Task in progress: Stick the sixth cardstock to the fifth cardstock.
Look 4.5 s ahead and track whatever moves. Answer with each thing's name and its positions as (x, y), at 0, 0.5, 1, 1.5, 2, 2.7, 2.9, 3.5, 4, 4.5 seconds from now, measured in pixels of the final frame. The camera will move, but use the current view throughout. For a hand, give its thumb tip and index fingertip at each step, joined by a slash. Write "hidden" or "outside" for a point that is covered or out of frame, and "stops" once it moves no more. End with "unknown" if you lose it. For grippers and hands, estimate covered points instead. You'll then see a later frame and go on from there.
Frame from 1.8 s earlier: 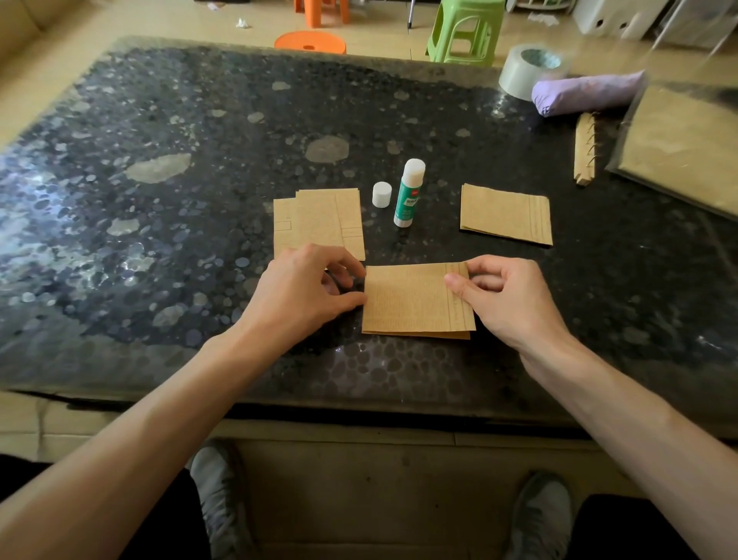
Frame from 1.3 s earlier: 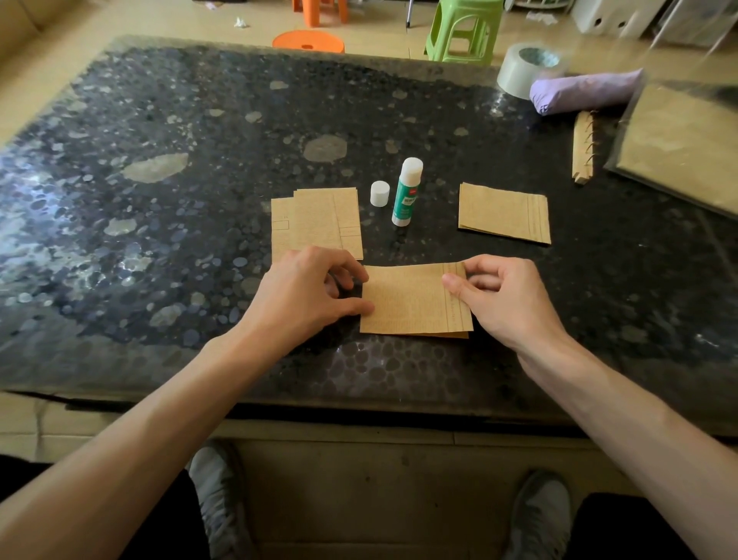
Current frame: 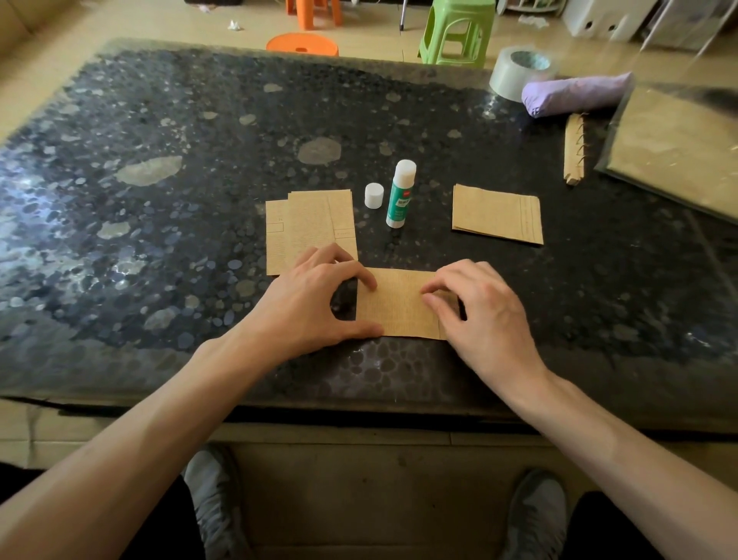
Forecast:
brown cardstock with creased lines (two layers): (407, 304) (408, 304) (408, 304) (410, 304) (408, 310) (419, 300) (423, 306) (406, 305) (396, 296) (406, 294)
left hand: (384, 329)/(375, 283) (380, 322)/(368, 264) (377, 323)/(373, 264) (389, 321)/(383, 248) (382, 313)/(396, 245) (382, 268)/(389, 266) (390, 270)/(397, 271) (384, 273)/(383, 277) (375, 263)/(373, 268) (377, 260)/(380, 264)
right hand: (429, 296)/(429, 290) (374, 306)/(367, 270) (424, 293)/(432, 246) (450, 271)/(456, 241) (422, 300)/(426, 262) (415, 274)/(419, 267) (408, 271)/(414, 268) (416, 263)/(417, 268) (426, 262)/(426, 261) (450, 260)/(447, 258)

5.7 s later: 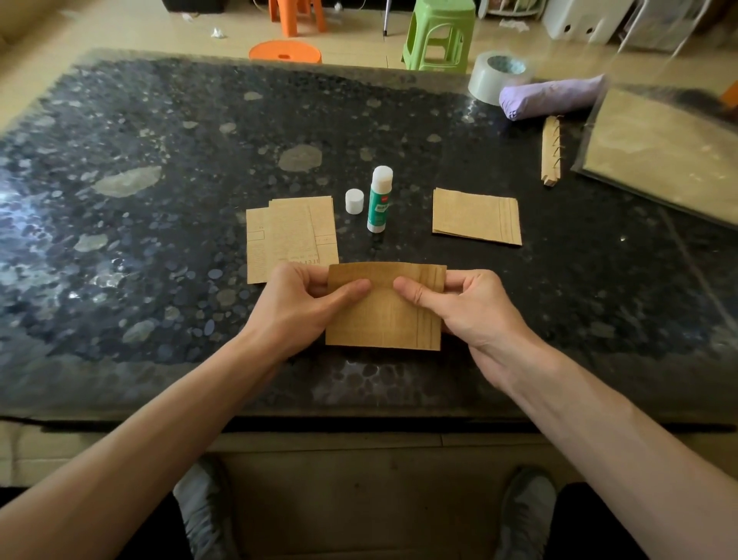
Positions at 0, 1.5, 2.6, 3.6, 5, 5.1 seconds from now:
brown cardstock with creased lines (two layers): (385, 306) (387, 295) (385, 284) stops

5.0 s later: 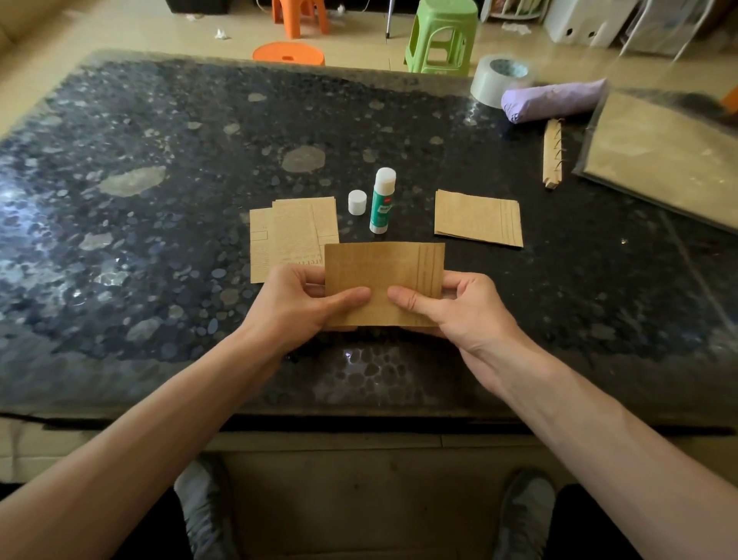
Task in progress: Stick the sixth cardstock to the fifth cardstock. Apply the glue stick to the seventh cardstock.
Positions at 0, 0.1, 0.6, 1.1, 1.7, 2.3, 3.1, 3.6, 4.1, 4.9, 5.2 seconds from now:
brown cardstock with creased lines (two layers): (384, 284) (385, 285) (378, 278) (388, 279) (380, 263) (379, 264) (386, 256) (442, 235) (485, 205) (478, 215) (478, 215)
brown cardstock with printed marks: (285, 242) (285, 242) (285, 242) (285, 242) (285, 242) (285, 242) (285, 242) (285, 242) (285, 242) (279, 234) (338, 270)
left hand: (367, 293)/(362, 285) (366, 290)/(362, 283) (360, 285)/(357, 275) (377, 298)/(376, 296) (352, 279)/(357, 281) (369, 299)/(368, 299) (352, 284)/(353, 288) (359, 265)/(368, 258) (346, 266)/(366, 261) (294, 245)/(285, 263) (368, 289)/(375, 291)
right hand: (390, 291)/(401, 278) (396, 291)/(405, 276) (410, 281)/(416, 273) (390, 286)/(402, 276) (415, 277)/(413, 268) (385, 295)/(394, 287) (420, 283)/(422, 276) (486, 260)/(484, 252) (529, 222)/(524, 221) (432, 253)/(428, 248) (375, 272)/(366, 281)

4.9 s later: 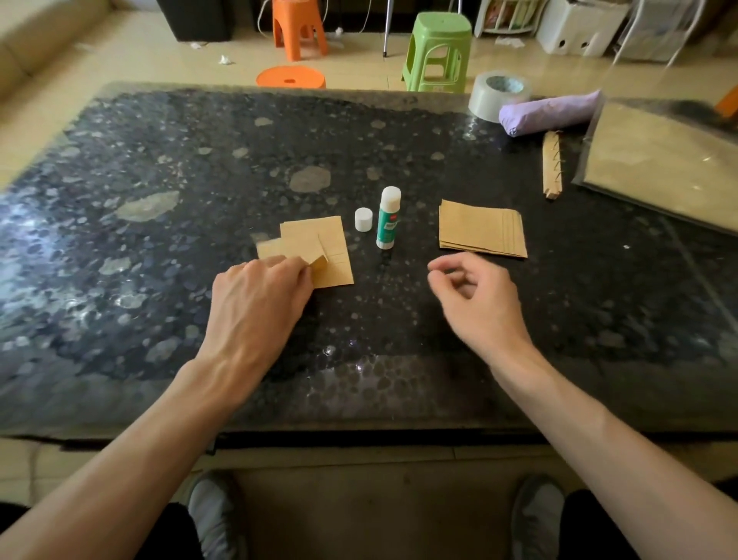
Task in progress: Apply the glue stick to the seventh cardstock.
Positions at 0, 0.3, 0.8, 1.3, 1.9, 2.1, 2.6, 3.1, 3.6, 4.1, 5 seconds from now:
brown cardstock with printed marks: (291, 254) (348, 287) (409, 324) (420, 321) (419, 322) (419, 322) (419, 322) (419, 322) (415, 326) (410, 332) (409, 332)
green and white glue stick: (387, 218) (387, 218) (387, 218) (387, 218) (387, 218) (386, 217) (418, 239) (443, 250) (384, 281) (376, 292) (378, 301)
left hand: (305, 264)/(296, 281) (378, 305)/(385, 306) (381, 336)/(388, 305) (387, 338)/(390, 312) (388, 335)/(378, 296) (383, 335)/(378, 295) (382, 331)/(372, 290) (362, 326)/(366, 297) (382, 337)/(363, 297) (382, 338)/(369, 294) (380, 338)/(371, 297)
right hand: (439, 267)/(434, 262) (384, 288)/(375, 297) (433, 302)/(421, 280) (437, 306)/(437, 262) (384, 247)/(409, 213) (379, 232)/(393, 214) (412, 245)/(422, 236) (438, 248)/(451, 239) (376, 293)/(381, 274) (366, 311)/(374, 285) (366, 321)/(380, 296)

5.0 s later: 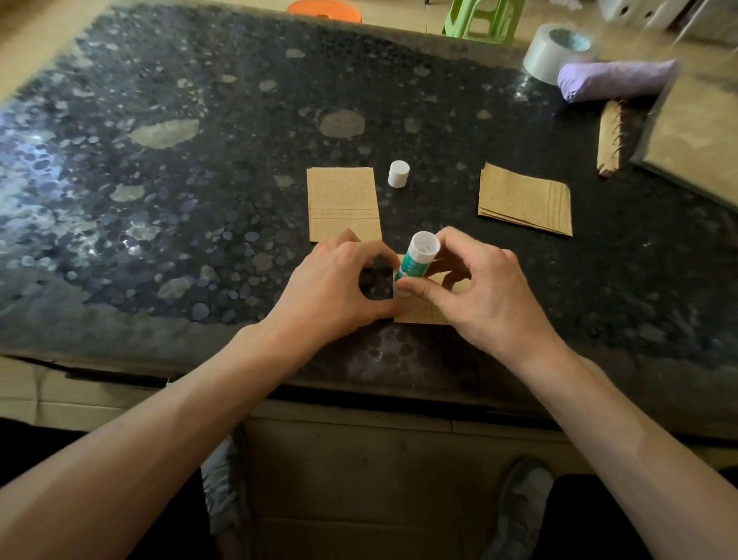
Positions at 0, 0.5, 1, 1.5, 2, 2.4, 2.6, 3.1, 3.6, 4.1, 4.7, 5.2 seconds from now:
green and white glue stick: (415, 261) (415, 259) (417, 260) (413, 255) (409, 246) (409, 244) (410, 242) (409, 236) (409, 228) (417, 220) (416, 257) (419, 259)
left hand: (408, 302)/(401, 258) (408, 302)/(400, 256) (409, 302)/(399, 258) (409, 303)/(400, 257) (407, 304)/(395, 253) (408, 305)/(395, 252) (408, 305)/(394, 254) stops
right hand: (398, 282)/(415, 257) (397, 282)/(400, 236) (406, 279)/(411, 248) (401, 275)/(410, 246) (402, 264)/(407, 241) (396, 259)/(412, 237) (402, 260)/(410, 237) (402, 252)/(411, 229) (402, 244)/(411, 220) (410, 232)/(418, 208) (408, 274)/(404, 244) (398, 280)/(414, 248)

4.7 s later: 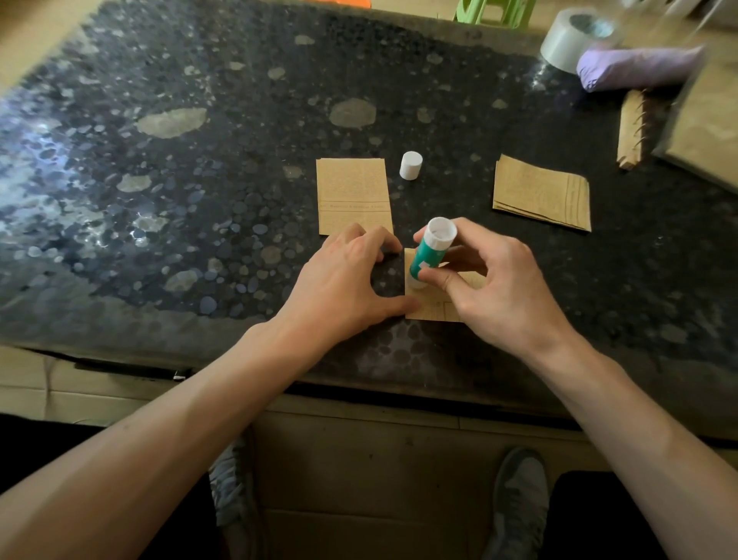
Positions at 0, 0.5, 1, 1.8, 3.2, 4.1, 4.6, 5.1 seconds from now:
green and white glue stick: (430, 252) (434, 255) (429, 255) (425, 241) (444, 217) (431, 250) (428, 249) (427, 240)
right hand: (421, 270)/(418, 239) (411, 275)/(429, 242) (418, 277)/(421, 248) (414, 261)/(422, 233) (433, 233)/(442, 207) (416, 266)/(422, 232) (413, 268)/(423, 239) (420, 256)/(422, 225)

